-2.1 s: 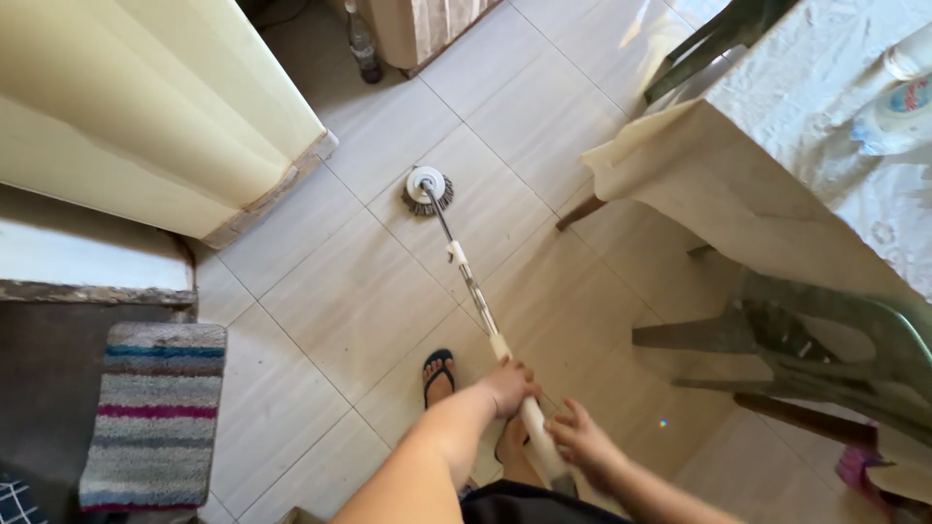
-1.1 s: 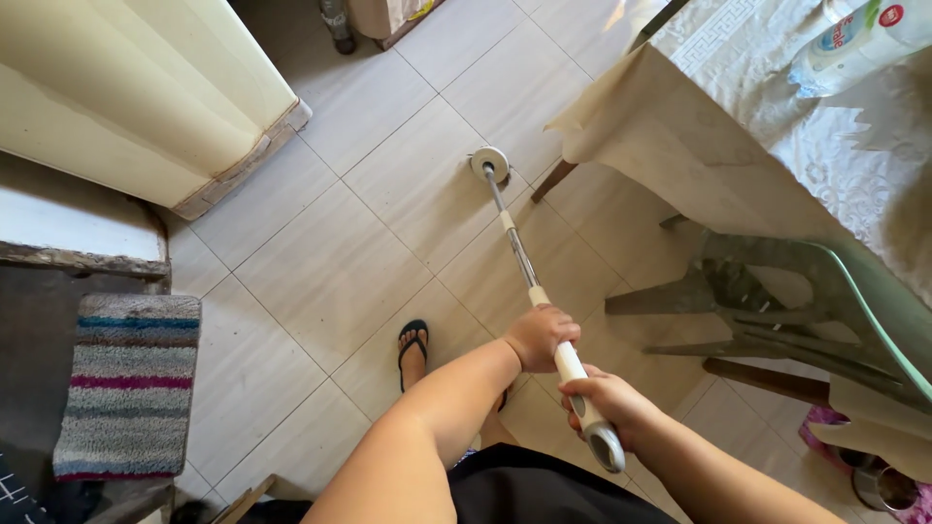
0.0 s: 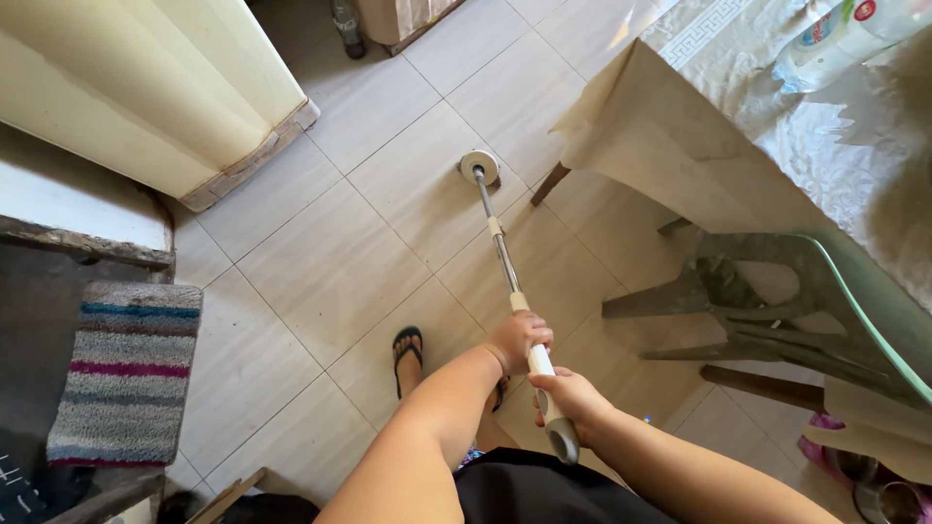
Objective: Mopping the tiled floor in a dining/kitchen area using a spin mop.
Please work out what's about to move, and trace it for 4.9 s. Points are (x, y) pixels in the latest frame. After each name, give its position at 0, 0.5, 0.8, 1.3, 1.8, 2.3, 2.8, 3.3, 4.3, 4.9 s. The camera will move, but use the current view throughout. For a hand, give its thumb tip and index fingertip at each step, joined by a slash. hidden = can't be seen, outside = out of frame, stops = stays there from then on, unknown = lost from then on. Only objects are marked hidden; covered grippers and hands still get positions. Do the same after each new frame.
white spin mop: (513, 279) (485, 285) (492, 313) (499, 310) (505, 305) (509, 308) (505, 298) (512, 316) (514, 298) (516, 315)
left hand: (542, 357)/(541, 350) (508, 365)/(510, 358) (513, 392)/(513, 387) (536, 377)/(530, 377) (530, 373)/(532, 368) (534, 380)/(536, 375) (522, 366)/(527, 363) (538, 368)/(542, 369) (555, 344)/(550, 340) (565, 382)/(565, 371)
right hand: (533, 376)/(533, 376) (494, 389)/(499, 386) (499, 422)/(499, 417) (522, 409)/(522, 403) (525, 401)/(526, 397) (526, 405)/(528, 403) (515, 393)/(519, 391) (535, 412)/(530, 404) (577, 391)/(566, 360) (576, 433)/(578, 400)

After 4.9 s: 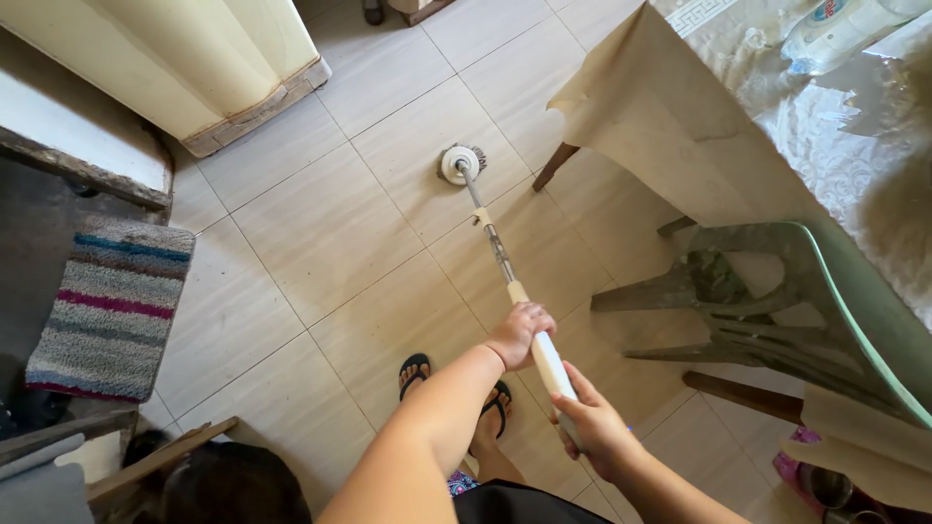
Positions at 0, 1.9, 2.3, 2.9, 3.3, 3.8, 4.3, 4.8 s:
white spin mop: (510, 277) (488, 270) (413, 133) (317, 179) (293, 125) (250, 223) (244, 218) (204, 204)
left hand: (550, 349)/(551, 338) (564, 354)/(570, 361) (453, 160)/(457, 171) (383, 254)/(368, 243) (339, 161)/(339, 165) (321, 251)/(326, 267) (316, 254)/(324, 265) (274, 218)/(279, 224)

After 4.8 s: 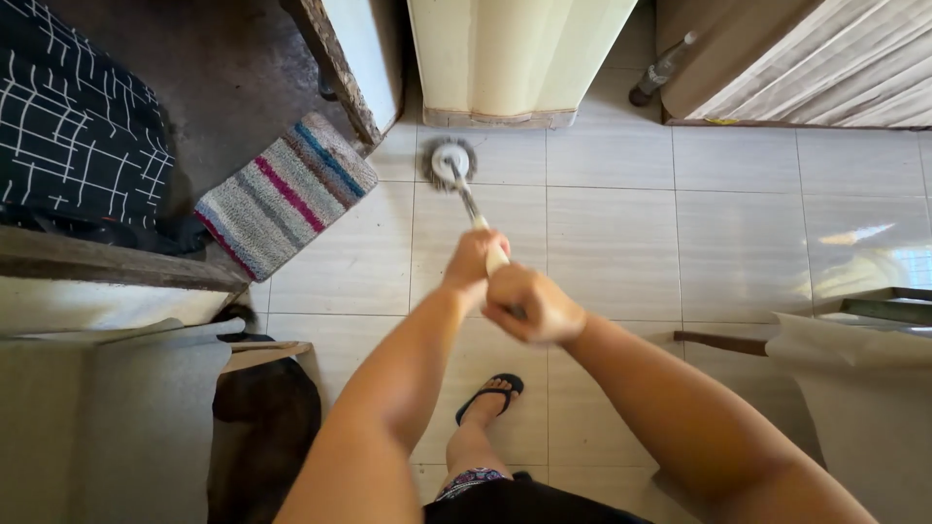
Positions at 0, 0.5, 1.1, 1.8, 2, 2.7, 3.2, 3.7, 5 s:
white spin mop: (478, 221) (456, 324) (424, 240) (428, 215) (456, 259) (505, 264) (519, 217) (484, 305) (560, 218)
left hand: (503, 252)/(503, 260) (496, 384)/(498, 378) (446, 263)/(454, 279) (456, 243)/(457, 249) (484, 285)/(489, 300) (528, 308)/(531, 324) (534, 247)/(537, 268) (512, 346)/(509, 367) (565, 252)/(570, 262)
right hand: (488, 320)/(513, 322) (495, 497)/(527, 481) (438, 360)/(457, 356) (423, 314)/(444, 312) (470, 387)/(492, 386) (517, 412)/(536, 411) (511, 329)/(532, 331) (516, 491)/(527, 478) (542, 320)/(561, 324)

